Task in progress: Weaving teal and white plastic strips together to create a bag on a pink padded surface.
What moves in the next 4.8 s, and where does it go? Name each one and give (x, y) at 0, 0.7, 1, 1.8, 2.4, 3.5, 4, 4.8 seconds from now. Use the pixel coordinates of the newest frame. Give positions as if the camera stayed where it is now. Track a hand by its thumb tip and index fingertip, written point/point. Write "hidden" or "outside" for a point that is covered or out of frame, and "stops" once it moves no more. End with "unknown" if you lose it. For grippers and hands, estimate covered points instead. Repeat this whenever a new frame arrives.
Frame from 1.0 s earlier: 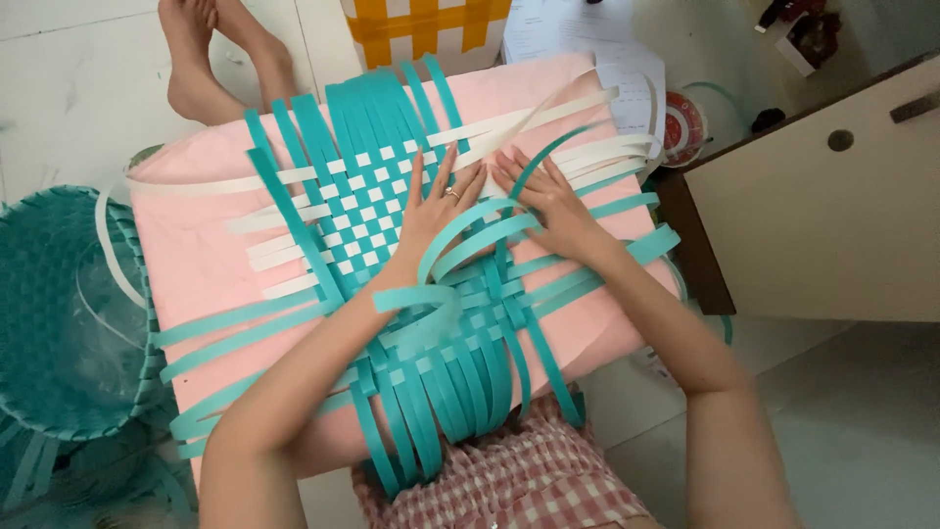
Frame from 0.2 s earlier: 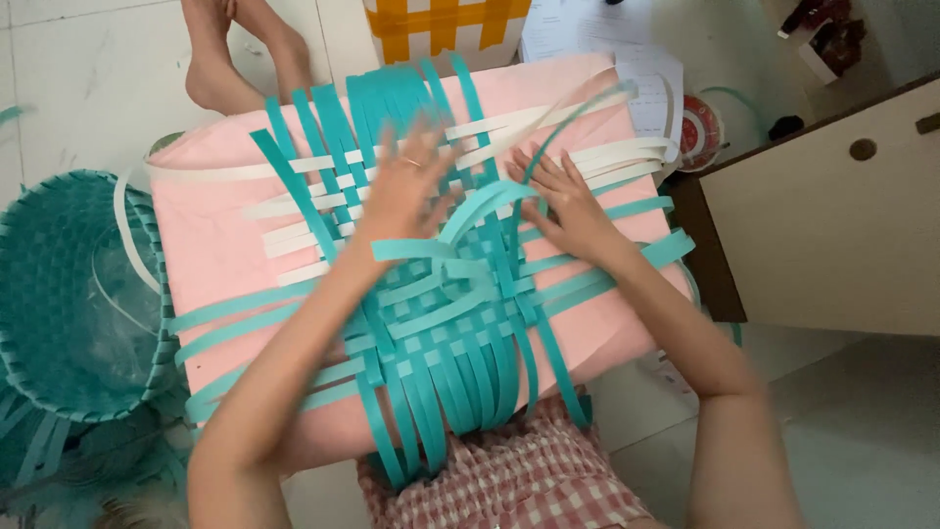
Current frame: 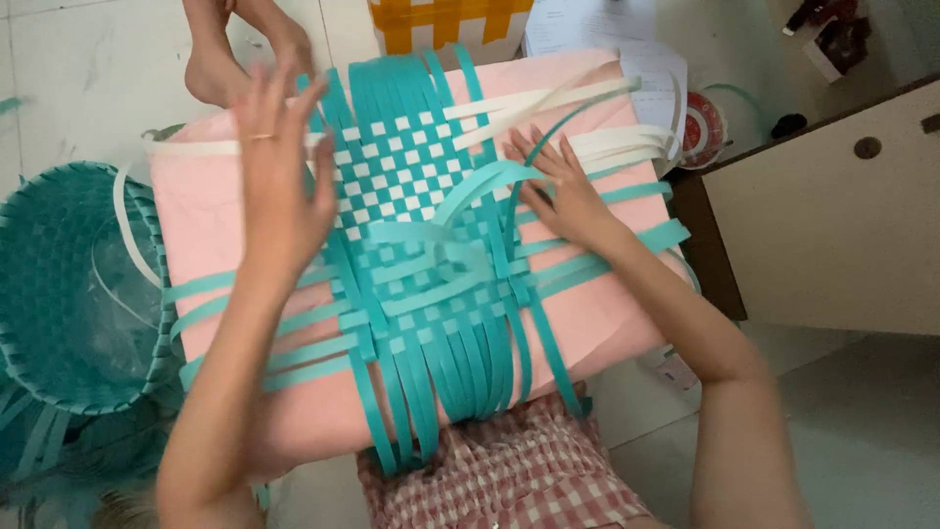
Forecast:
pink padded cushion: (420, 256) (420, 256) (422, 242) (412, 215) (412, 215) (421, 245) (421, 246) (429, 239)
long white plastic strip: (570, 82) (570, 82) (570, 82) (570, 82) (570, 82) (570, 82) (587, 83) (614, 84)
left hand: (333, 145)/(332, 89) (554, 321)/(565, 267) (553, 318)/(561, 266) (550, 320)/(564, 270) (551, 328)/(563, 275) (268, 160)/(249, 133) (270, 170)/(214, 116) (272, 196)/(182, 113)
right hand: (521, 191)/(503, 154) (504, 185)/(498, 148) (506, 194)/(493, 150) (453, 43)/(449, 59) (441, 56)/(426, 4) (500, 162)/(481, 117) (534, 121)/(561, 124) (626, 76)/(667, 97)

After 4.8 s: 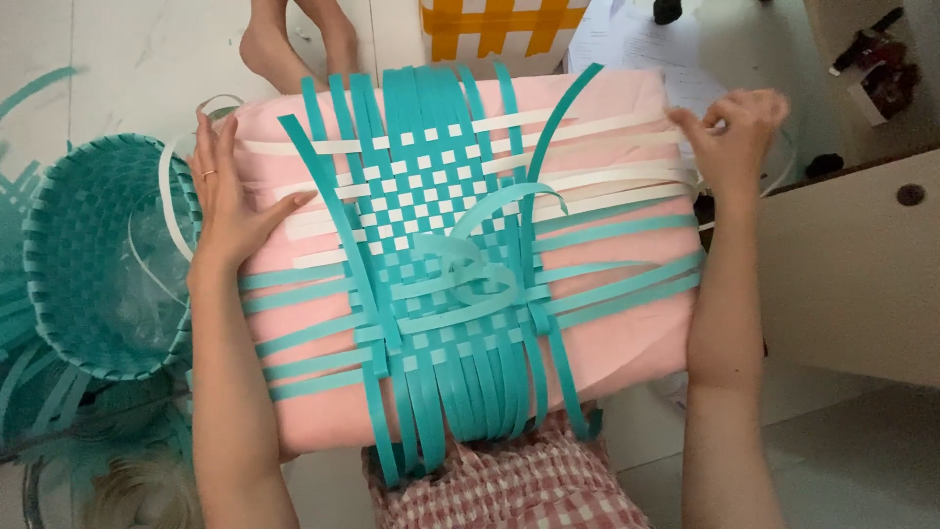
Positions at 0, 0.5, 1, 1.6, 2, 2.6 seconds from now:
long white plastic strip: (654, 118) (695, 134) (717, 157) (689, 116) (697, 109) (672, 115)
left hand: (309, 200)/(234, 116) (308, 202)/(239, 120) (312, 203)/(245, 119) (308, 202)/(242, 120) (306, 200)/(239, 118) (311, 199)/(202, 111)
right hand: (667, 111)/(707, 136) (794, 100)/(794, 119) (896, 126)/(889, 125) (752, 120)/(758, 131) (793, 94)/(788, 120) (557, 125)/(552, 103)

